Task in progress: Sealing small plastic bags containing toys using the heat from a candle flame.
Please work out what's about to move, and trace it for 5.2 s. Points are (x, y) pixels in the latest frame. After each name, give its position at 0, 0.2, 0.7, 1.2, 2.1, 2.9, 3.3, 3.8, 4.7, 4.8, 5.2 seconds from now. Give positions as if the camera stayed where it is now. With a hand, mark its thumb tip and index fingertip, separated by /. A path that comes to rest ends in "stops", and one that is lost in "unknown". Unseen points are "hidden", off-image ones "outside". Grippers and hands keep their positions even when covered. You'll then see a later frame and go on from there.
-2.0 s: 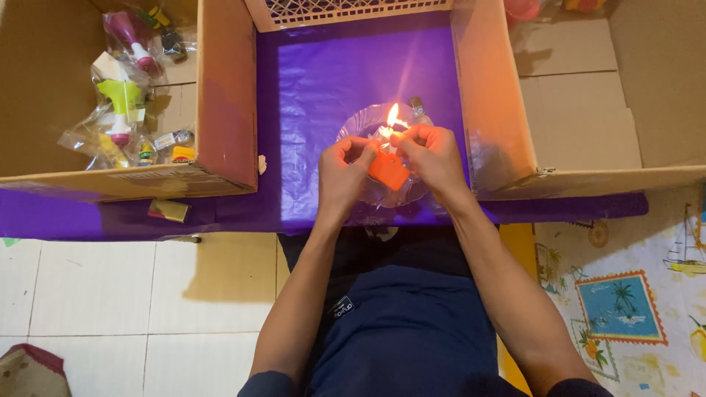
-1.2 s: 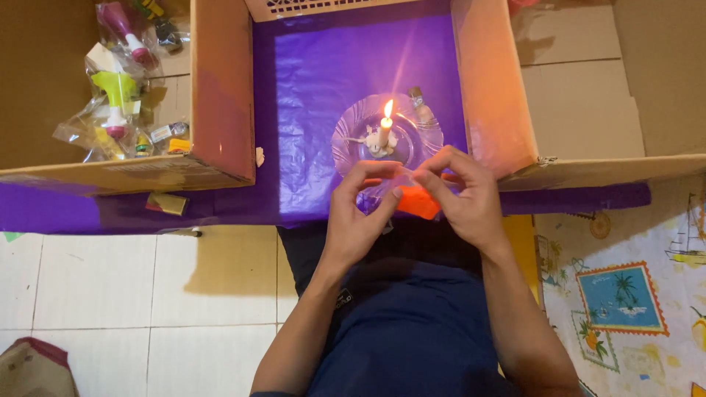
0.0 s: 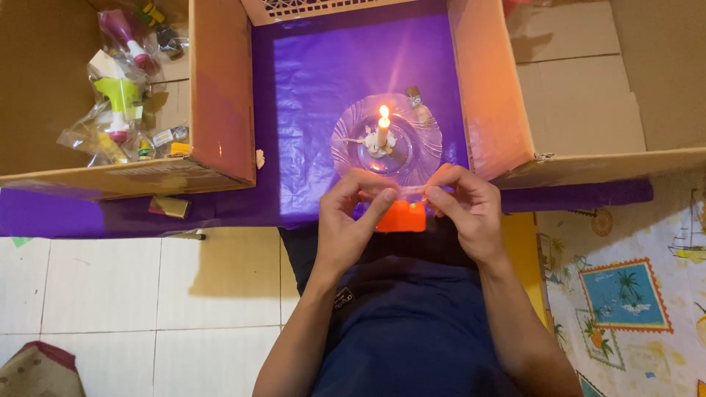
clear plastic bag with orange toy camera: (402, 213) (400, 217) (405, 210) (406, 180) (385, 153) (362, 182) (379, 216) (390, 197) (366, 147) stops
left hand: (398, 190)/(395, 181) (395, 189)/(393, 186) (406, 189)/(405, 187) (386, 164)/(386, 164) (361, 139)/(364, 137) (339, 161)/(340, 159) (362, 188)/(364, 189) (364, 176)/(365, 174) (341, 113)/(342, 120) (341, 113)/(342, 118) (348, 112)/(349, 120)
right hand: (430, 188)/(426, 193) (428, 187)/(427, 187) (420, 185)/(415, 181) (424, 141)/(422, 149) (403, 120)/(402, 133) (382, 146)/(384, 152) (410, 180)/(408, 180) (416, 166)/(417, 174) (397, 130)/(394, 139) (397, 129)/(394, 137) (402, 126)/(400, 135)

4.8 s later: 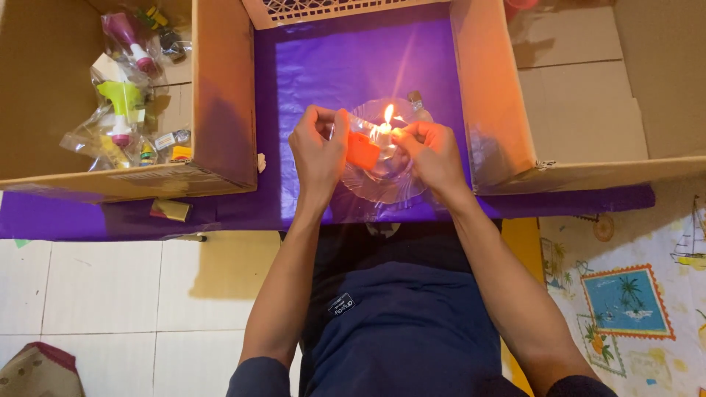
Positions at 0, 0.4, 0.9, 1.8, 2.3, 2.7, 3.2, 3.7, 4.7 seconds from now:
clear plastic bag with orange toy camera: (365, 150) (370, 147) (379, 149) (393, 193) (401, 223) (405, 228) (402, 232) (402, 220) (381, 161)
left hand: (342, 116)/(343, 122) (349, 115)/(350, 123) (358, 116)/(359, 124) (370, 154)/(373, 162) (384, 187)/(385, 193) (392, 194)/(393, 197) (390, 193)/(394, 198) (391, 185)/(393, 186) (369, 132)/(373, 136)
right hand: (398, 132)/(394, 141) (403, 130)/(401, 139) (412, 135)/(408, 145) (431, 171)/(430, 179) (406, 192)/(404, 196) (404, 194)/(407, 197) (401, 192)/(397, 189) (402, 181)/(400, 185) (388, 137)/(389, 151)

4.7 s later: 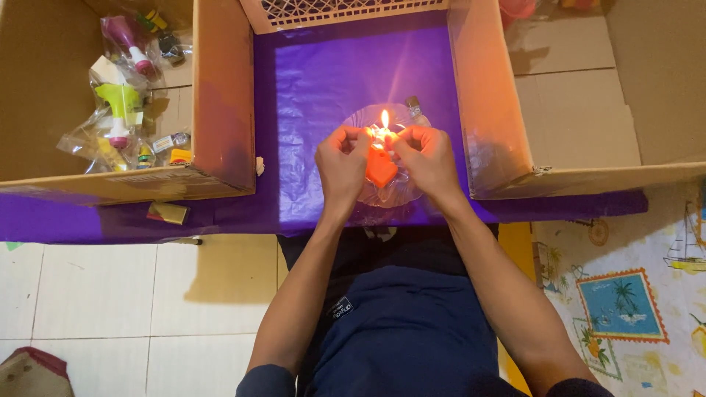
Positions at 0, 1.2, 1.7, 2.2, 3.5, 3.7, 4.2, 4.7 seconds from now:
clear plastic bag with orange toy camera: (381, 164) (405, 208) (408, 221) (400, 214) (408, 190) (405, 168) (399, 156) (391, 158)
left hand: (369, 136)/(373, 140) (383, 188)/(385, 176) (393, 201)/(394, 189) (377, 197)/(380, 202) (383, 175)/(384, 177) (382, 156)/(383, 158) (372, 145)/(376, 145) (364, 143)/(368, 145)
right hand: (388, 141)/(389, 155) (406, 179)/(405, 183) (408, 199)/(405, 204) (415, 203)/(415, 191) (414, 155)/(414, 162) (411, 136)/(411, 147) (409, 127)/(408, 135) (404, 128)/(404, 140)

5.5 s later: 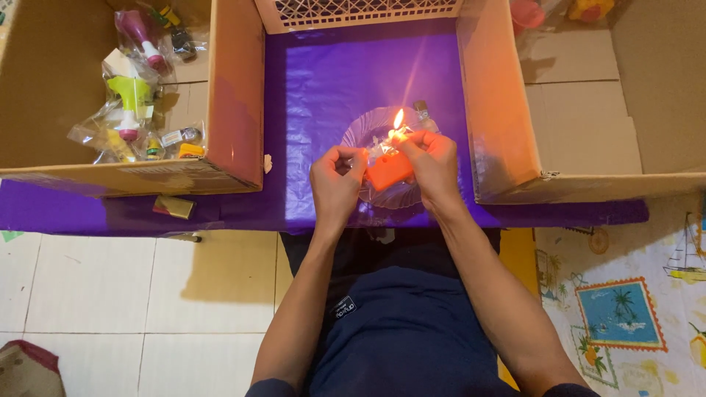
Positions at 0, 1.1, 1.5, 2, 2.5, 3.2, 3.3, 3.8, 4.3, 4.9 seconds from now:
clear plastic bag with orange toy camera: (388, 168) (397, 237) (401, 237) (399, 238) (412, 200) (406, 167) (406, 166) (401, 164) (396, 167) (402, 222)
left hand: (361, 156)/(365, 158) (392, 215)/(390, 211) (401, 208)/(400, 205) (404, 195)/(403, 196) (402, 168)/(399, 176) (391, 151)/(390, 155) (390, 149)/(391, 153) (384, 150)/(385, 155) (377, 152)/(379, 157) (382, 188)/(385, 180)
right hand: (396, 139)/(398, 147) (402, 204)/(402, 204) (409, 205)/(405, 206) (406, 213)/(400, 211) (426, 168)/(418, 180) (417, 141)/(414, 156) (417, 138)/(414, 155) (415, 139)/(410, 156) (405, 141)/(405, 160) (403, 184)/(397, 196)

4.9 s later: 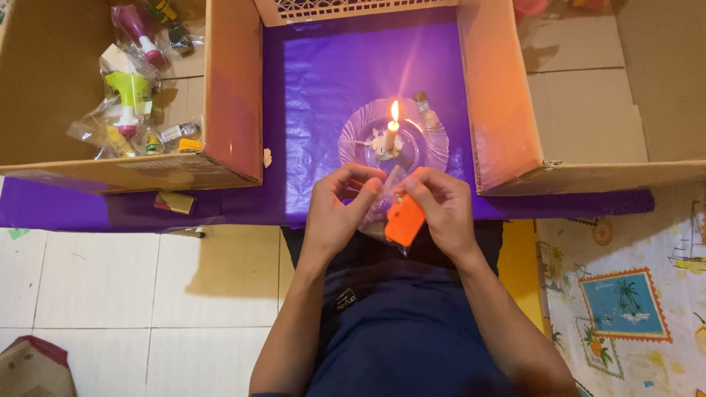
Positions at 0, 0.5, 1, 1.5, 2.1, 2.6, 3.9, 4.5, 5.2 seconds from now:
clear plastic bag with orange toy camera: (400, 216) (406, 240) (409, 245) (409, 247) (408, 254) (417, 251) (397, 155) (389, 157) (379, 203)
left hand: (380, 182)/(383, 173) (380, 176)/(393, 180) (395, 182)/(402, 189) (405, 193)/(405, 201) (425, 209)/(424, 208) (426, 215)/(425, 210) (366, 148)/(372, 157) (359, 155)/(364, 162) (350, 176)/(360, 177)
right hand: (401, 178)/(395, 190) (406, 201)/(404, 222) (406, 204)/(406, 226) (408, 206)/(408, 227) (410, 221)/(410, 226) (427, 210)/(426, 206) (411, 127)/(411, 140) (404, 128)/(404, 137) (412, 186)/(415, 165)

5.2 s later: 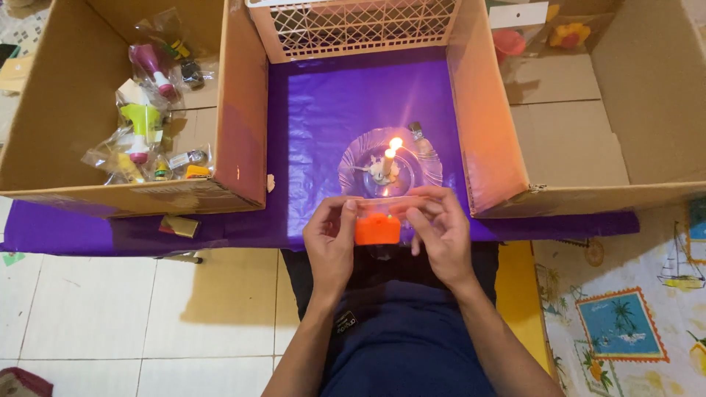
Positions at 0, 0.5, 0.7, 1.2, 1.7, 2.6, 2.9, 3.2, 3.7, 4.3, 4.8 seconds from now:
clear plastic bag with orange toy camera: (379, 226) (390, 242) (393, 241) (396, 233) (385, 207) (377, 175) (380, 174) (383, 174) (389, 175) (405, 193) (415, 244)
left hand: (352, 200)/(361, 201) (374, 203)/(383, 210) (382, 202)/(389, 209) (385, 194)/(390, 195) (374, 178)/(378, 180) (359, 150)/(363, 157) (360, 150)/(360, 154) (361, 153)/(362, 154) (370, 152)/(366, 157) (387, 167)/(381, 174) (410, 209)/(405, 207)
right hand: (411, 209)/(413, 190) (424, 214)/(419, 220) (417, 216)/(415, 226) (419, 210)/(416, 220) (409, 192)/(408, 204) (400, 161)/(398, 171) (403, 160)/(400, 170) (406, 159)/(404, 172) (414, 161)/(411, 174) (435, 183)/(430, 192) (424, 210)/(422, 203)

